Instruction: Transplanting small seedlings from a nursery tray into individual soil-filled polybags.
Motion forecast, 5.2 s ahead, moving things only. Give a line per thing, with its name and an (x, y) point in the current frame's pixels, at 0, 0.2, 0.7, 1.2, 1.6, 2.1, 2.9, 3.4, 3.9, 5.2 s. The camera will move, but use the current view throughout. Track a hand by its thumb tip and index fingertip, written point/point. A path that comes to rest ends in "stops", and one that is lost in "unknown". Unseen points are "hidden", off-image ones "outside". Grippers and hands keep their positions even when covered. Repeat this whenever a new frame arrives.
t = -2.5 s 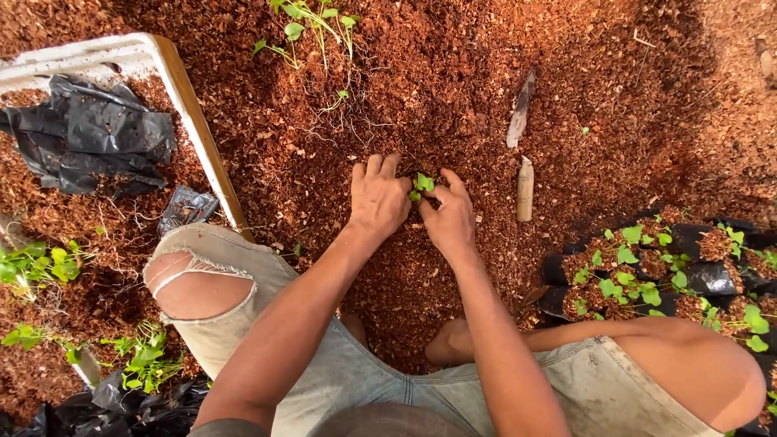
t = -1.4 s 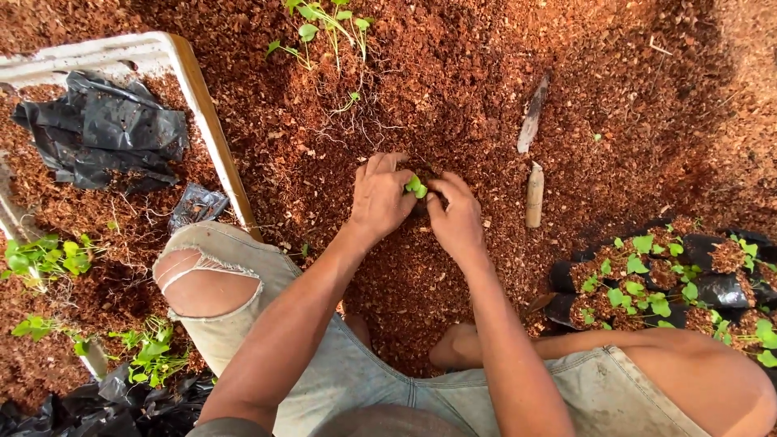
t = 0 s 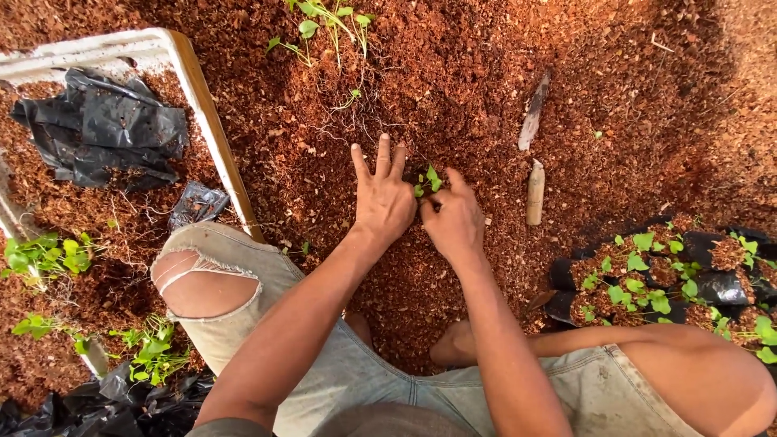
small black polybag with green seedling: (426, 188) (427, 188) (430, 187) (420, 186) (420, 190) (416, 183) (422, 186) (413, 184) (408, 187) (412, 200)
left hand: (398, 201)/(396, 205) (402, 203)/(398, 206) (425, 198)/(412, 188) (411, 190)/(405, 185) (409, 190)/(408, 187) (397, 204)/(398, 167) (406, 195)/(413, 171) (411, 189)/(410, 181) (406, 198)/(406, 188) (401, 194)/(405, 183)
right hand: (429, 204)/(432, 203) (429, 204)/(430, 200) (424, 236)/(446, 210) (449, 203)/(447, 183) (426, 203)/(425, 193) (439, 191)/(438, 167) (426, 213)/(430, 190) (432, 214)/(433, 189) (448, 209)/(444, 198) (424, 210)/(425, 203)

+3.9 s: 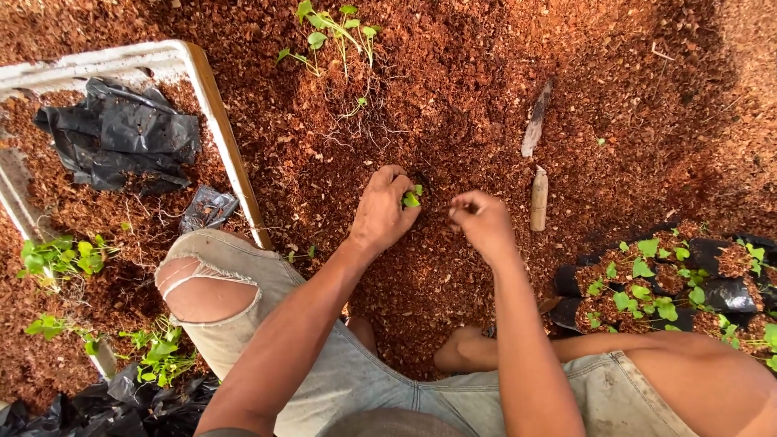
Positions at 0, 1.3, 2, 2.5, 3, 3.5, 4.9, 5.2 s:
left hand: (412, 204)/(412, 194) (407, 200)/(411, 189) (401, 207)/(408, 187) (411, 212)/(409, 190) (399, 204)/(398, 197) (401, 210)/(402, 198) (409, 204)/(408, 176) (402, 202)/(393, 161)
right hand: (454, 216)/(450, 205) (430, 217)/(430, 209) (429, 205)/(421, 192) (427, 216)/(429, 206) (427, 212)/(430, 203) (446, 202)/(437, 184) (452, 189)/(450, 168) (461, 184)/(449, 176)

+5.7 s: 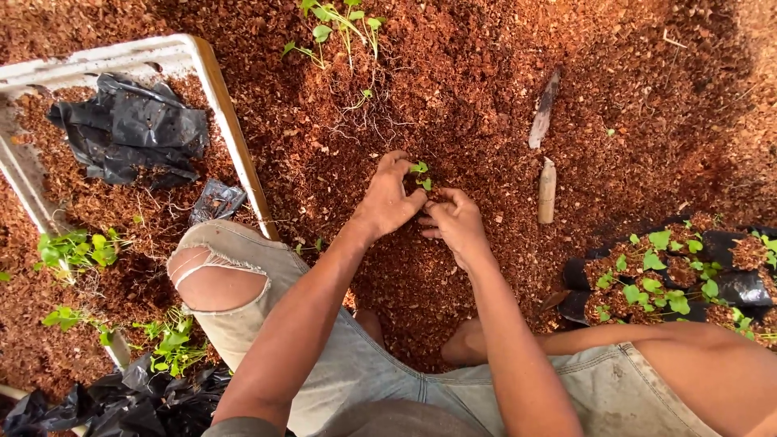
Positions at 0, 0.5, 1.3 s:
left hand: (418, 193)/(420, 173) (414, 192)/(410, 193) (414, 193)/(417, 193)
right hand: (432, 202)/(437, 192) (433, 227)/(441, 204) (439, 182)/(424, 169)

